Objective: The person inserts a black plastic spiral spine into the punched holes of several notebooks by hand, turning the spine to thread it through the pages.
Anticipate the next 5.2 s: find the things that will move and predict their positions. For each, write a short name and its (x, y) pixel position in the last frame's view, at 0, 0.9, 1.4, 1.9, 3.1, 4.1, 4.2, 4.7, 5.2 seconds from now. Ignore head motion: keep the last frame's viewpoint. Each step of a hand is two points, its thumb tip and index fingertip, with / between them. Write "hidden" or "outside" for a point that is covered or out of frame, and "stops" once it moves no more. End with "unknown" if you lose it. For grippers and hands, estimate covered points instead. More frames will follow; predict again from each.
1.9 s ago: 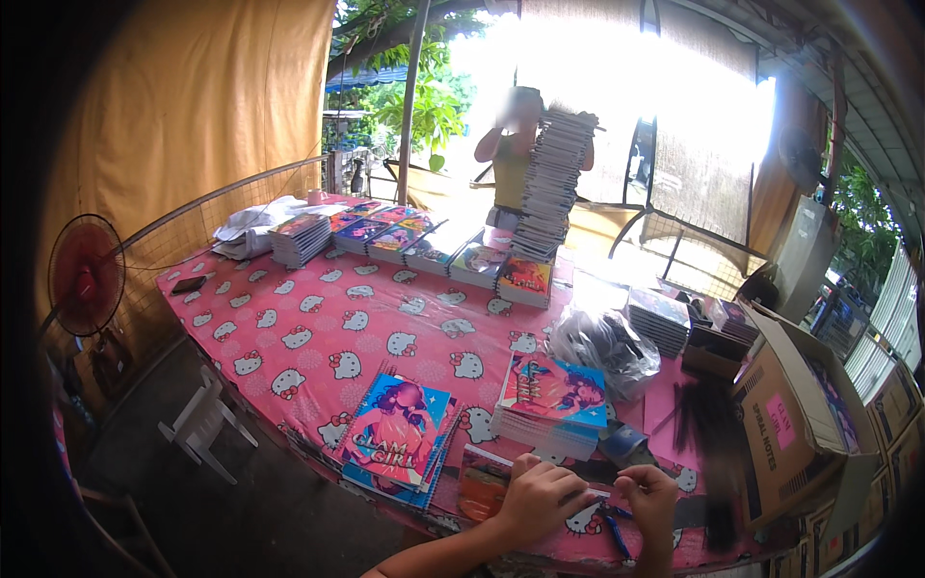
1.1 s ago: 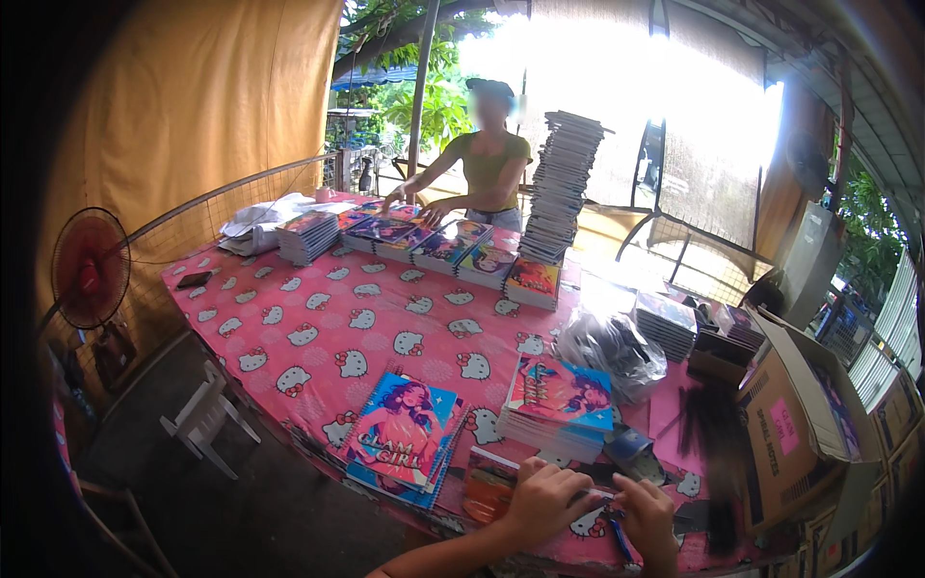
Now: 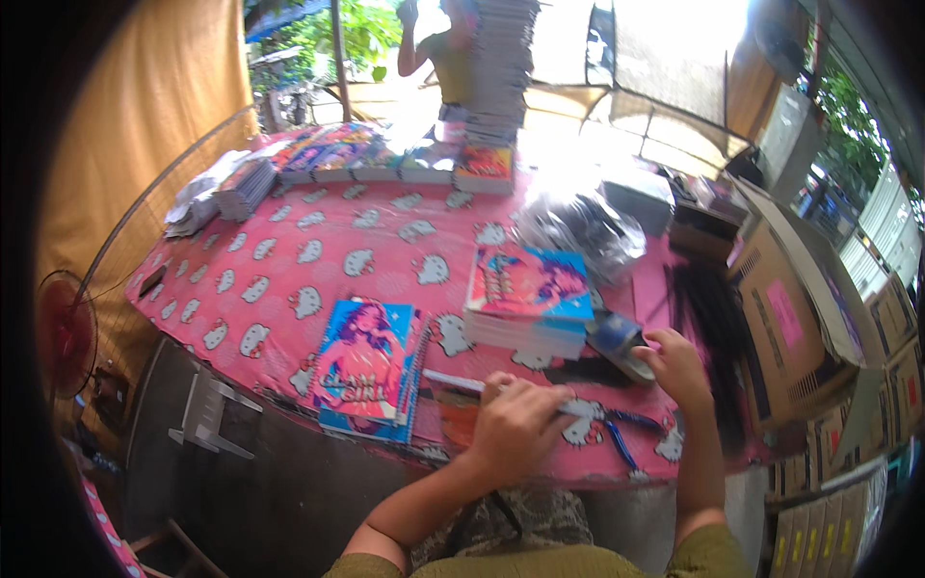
blue slide sandal: (624, 347) (671, 354) (637, 351) (589, 338) (636, 349) stops
blue-handled cutting pliers: (619, 431) (619, 431) (619, 431) (619, 431) (616, 428) (557, 463) (558, 466) (625, 423) (622, 427)
Glam Girl notebook: (499, 394) (521, 397) (510, 394) (507, 394) (472, 377) (479, 385) (480, 385) (388, 331) (374, 356)
black plastic spiral coil: (607, 415) (583, 404) (570, 396) (545, 390) (548, 383) (534, 396) (534, 396) (394, 342) (449, 363)
left hand: (575, 419)/(564, 400) (545, 409)/(530, 377) (515, 403)/(496, 376) (482, 386)/(450, 352) (505, 480)/(505, 469) (506, 444)/(514, 432) (505, 444)/(513, 432) (306, 343)/(288, 334) (397, 336)/(372, 296)
right hand: (640, 361)/(647, 346) (608, 376)/(605, 350) (572, 381)/(568, 351) (541, 374)/(532, 347) (606, 446)/(632, 409) (549, 486)/(557, 448) (552, 486)/(552, 458) (617, 433)/(633, 409) (582, 292)/(598, 288)

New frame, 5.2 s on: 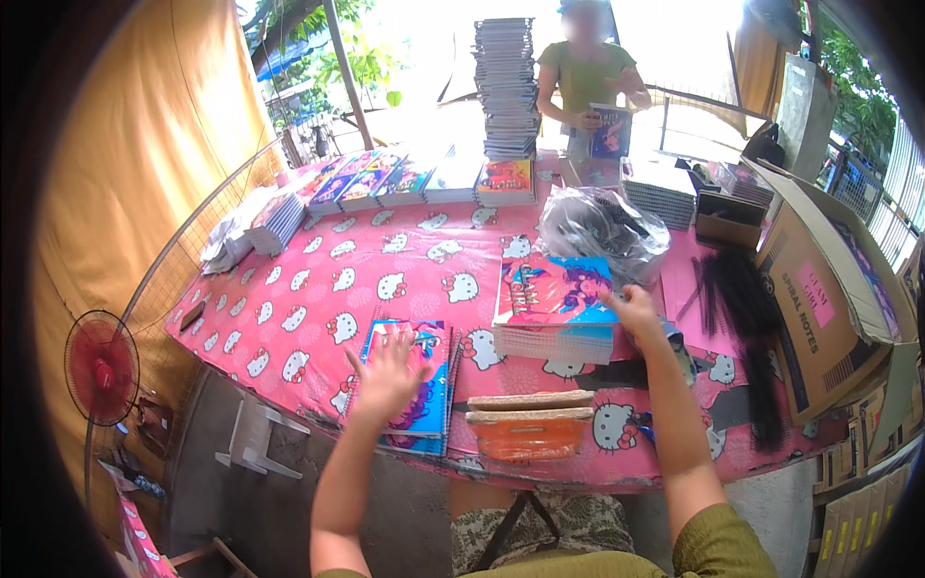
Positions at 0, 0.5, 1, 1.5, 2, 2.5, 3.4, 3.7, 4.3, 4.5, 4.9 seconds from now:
blue slide sandal: (673, 351) (673, 351) (673, 351) (673, 351) (673, 351) (673, 351) (660, 342) (673, 391) (614, 363) (581, 370) (601, 361)
Glam Girl notebook: (556, 290) (580, 317) (535, 411) (538, 405) (521, 402) (531, 401) (536, 406) stops
black plastic spiral coil: hidden hidden hidden (703, 360) (697, 362) (651, 410) (644, 421) (628, 422) (610, 414) (594, 411) (581, 408)
left hand: (424, 358)/(397, 322) (465, 377)/(419, 333) (499, 414)/(446, 368) (503, 418)/(432, 373) (593, 420)/(595, 386) (595, 413)/(592, 399) (594, 425)/(583, 406) (588, 424)/(576, 409) (559, 423)/(543, 400) (546, 414)/(523, 393) (521, 407)/(499, 382)
right hand: (603, 297)/(620, 291) (636, 347)/(654, 331) (583, 437)/(594, 397) (696, 375)/(708, 357) (706, 372)/(705, 351) (630, 412)/(628, 397) (657, 377)/(682, 357) (652, 396)/(644, 370) (610, 386)/(609, 361) (598, 387)/(596, 360) (578, 383)/(571, 361)

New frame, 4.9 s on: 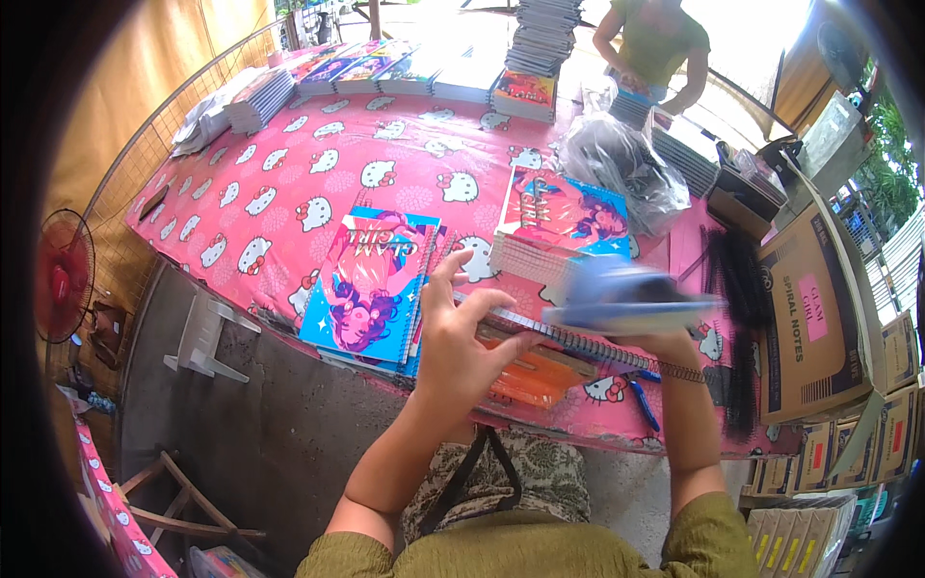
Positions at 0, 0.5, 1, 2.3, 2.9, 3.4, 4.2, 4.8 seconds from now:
blue slide sandal: (630, 301) (560, 273) (683, 227) (702, 296) stops
blue-handled cutting pliers: (640, 392) (640, 392) (640, 392) (566, 428) (642, 389) stops
Glam Girl notebook: (542, 337) (552, 335) (548, 334) (505, 314) (356, 282) (367, 272) stops
Glam Girl notebook: (567, 215) (567, 215) (567, 215) (567, 215) (567, 215) (584, 222) (517, 337) (540, 329)
black plastic spiral coil: (601, 350) (578, 338) (572, 339) (575, 345) (307, 273) (323, 261) stops
left hand: (526, 333)/(509, 300) (483, 316)/(470, 276) (497, 302)/(488, 282) (534, 397)/(542, 388) (300, 304)/(295, 311) (369, 279)/(336, 250) (497, 346)/(434, 270) (610, 363)/(625, 312)
right hand: (589, 319)/(587, 293) (565, 302)/(548, 264) (670, 272)/(684, 260) (578, 450)/(562, 425) (641, 340)/(661, 316) (631, 247)/(647, 243) (555, 400)/(592, 351) (700, 334)/(698, 313)

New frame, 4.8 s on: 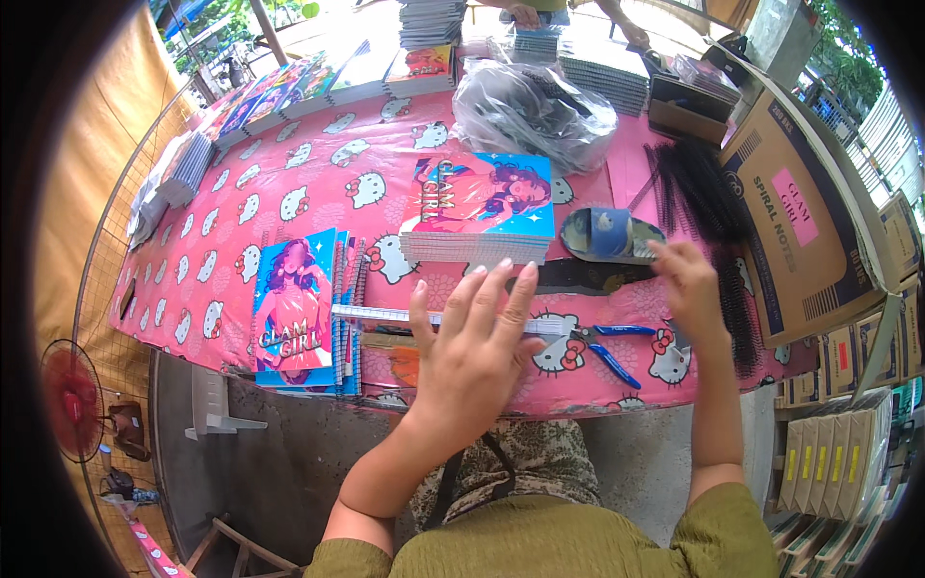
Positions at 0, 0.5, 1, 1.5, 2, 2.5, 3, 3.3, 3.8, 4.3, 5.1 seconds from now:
blue slide sandal: (613, 237) (613, 237) (613, 237) (613, 237) (613, 237) (621, 237) (637, 243) (608, 273) (558, 276) (526, 294) (526, 294)
Glam Girl notebook: (448, 321) (455, 321) (456, 323) (455, 330) (454, 336) (459, 331) (461, 326) (461, 325) (444, 328) (445, 326) (468, 302)
black plastic spiral coil: (643, 259) (600, 317) (582, 330) (578, 335) (567, 337) (590, 343) (590, 334) (575, 337) (540, 334) (542, 328) hidden
left hand: (534, 339)/(532, 280) (530, 336)/(530, 314) (529, 336)/(522, 313) (533, 346)/(527, 325) (524, 349)/(522, 330) (510, 338)/(479, 301) (505, 339)/(481, 326) (484, 325)/(458, 307) (470, 336)/(439, 320) (466, 341)/(439, 313) (486, 92)/(458, 100)
right hand: (664, 269)/(654, 247) (578, 331)/(581, 306) (572, 344)/(565, 306) (557, 339)/(560, 323) (559, 350)/(557, 323) (638, 271)/(649, 243) (584, 289)/(586, 257) (578, 294)/(570, 257) (553, 294)/(542, 244) (602, 243)/(602, 220) (594, 100)/(602, 107)

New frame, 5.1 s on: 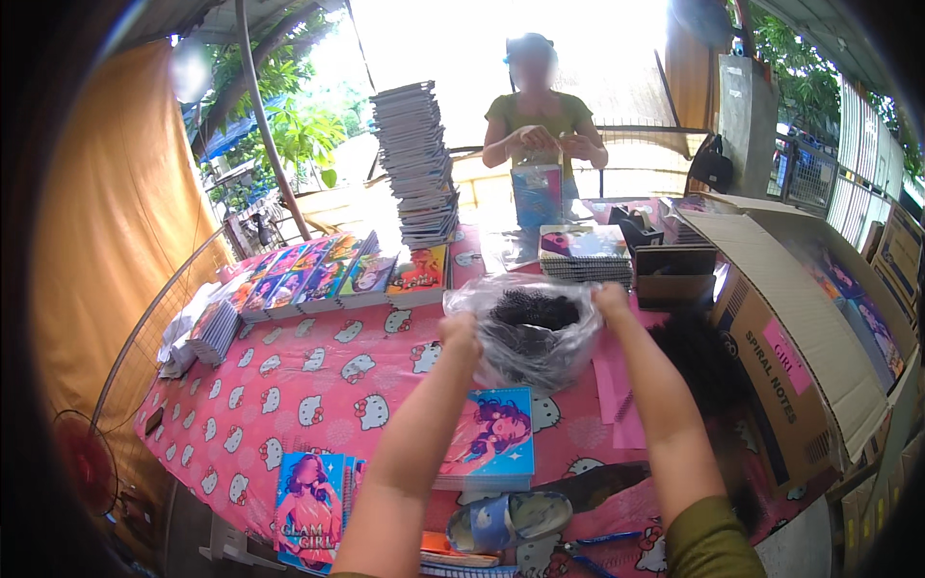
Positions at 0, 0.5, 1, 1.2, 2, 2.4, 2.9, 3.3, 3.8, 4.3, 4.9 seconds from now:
Glam Girl notebook: (455, 572) (455, 572) (455, 572) (455, 572) (455, 572) (455, 572) (455, 572) (455, 572) (455, 572) (430, 560) (437, 556)
black plastic spiral coil: hidden hidden hidden hidden hidden hidden hidden hidden (501, 565) (475, 560) (479, 557)
clear plastic bag of black coils: (526, 328) (520, 297) (533, 318) (537, 314) (541, 329) (532, 322) (532, 314) stops
left hand: (486, 306)/(464, 313) (419, 271)/(426, 257) (472, 300)/(467, 305) (461, 294)/(466, 287) (480, 306)/(473, 285) (482, 374)/(480, 357) (505, 298)/(484, 286) (496, 297)/(481, 266) (454, 577)/(458, 503) (451, 554)/(439, 537) (459, 548)/(454, 541)
right hand: (594, 287)/(604, 291) (612, 235)/(604, 235) (625, 275)/(617, 272) (627, 280)/(619, 271) (584, 291)/(578, 280) (524, 272)/(521, 252) (529, 234)/(531, 215) (559, 295)/(554, 266) (566, 568)/(550, 519) (502, 559)/(501, 529) outside/(506, 547)

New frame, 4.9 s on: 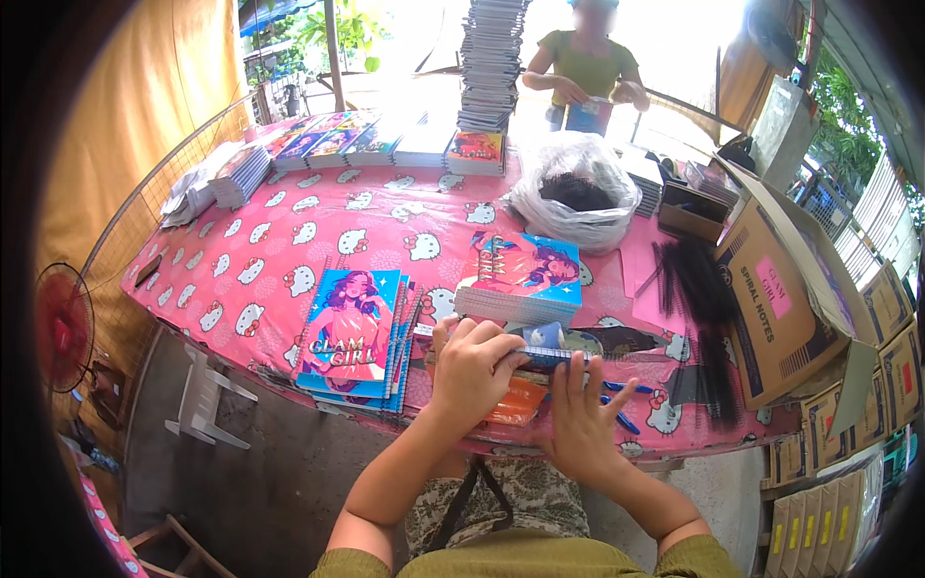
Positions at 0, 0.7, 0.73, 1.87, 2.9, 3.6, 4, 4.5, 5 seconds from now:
blue slide sandal: (552, 340) (552, 340) (552, 340) (571, 322) (548, 305) (497, 306) (556, 341) stops
blue-handled cutting pliers: (622, 403) (622, 403) (622, 403) (622, 403) (622, 403) hidden hidden (620, 390) (538, 431)
Glam Girl notebook: (513, 353) (510, 355) (509, 355) (502, 357) (492, 352) (484, 357) (463, 349) (450, 344) (454, 348)
black plastic spiral coil: (554, 354) (542, 362) (542, 364) (578, 369) (543, 358) (510, 353) (500, 345) (510, 360) (516, 360)
left hand: (522, 356)/(520, 348) (519, 369)/(520, 356) (517, 372)/(518, 358) (503, 366)/(483, 346) (474, 354)/(433, 319) (436, 348)/(424, 328) (462, 345)/(440, 333) (498, 415)/(497, 402) (495, 410)/(499, 408)
right hand: (533, 409)/(565, 358) (558, 371)/(558, 356) (564, 368)/(562, 354) (572, 348)/(565, 323) (527, 340)/(517, 315) (503, 334)/(488, 303) (567, 377)/(570, 347) (610, 410)/(616, 384) (540, 445)/(530, 430)

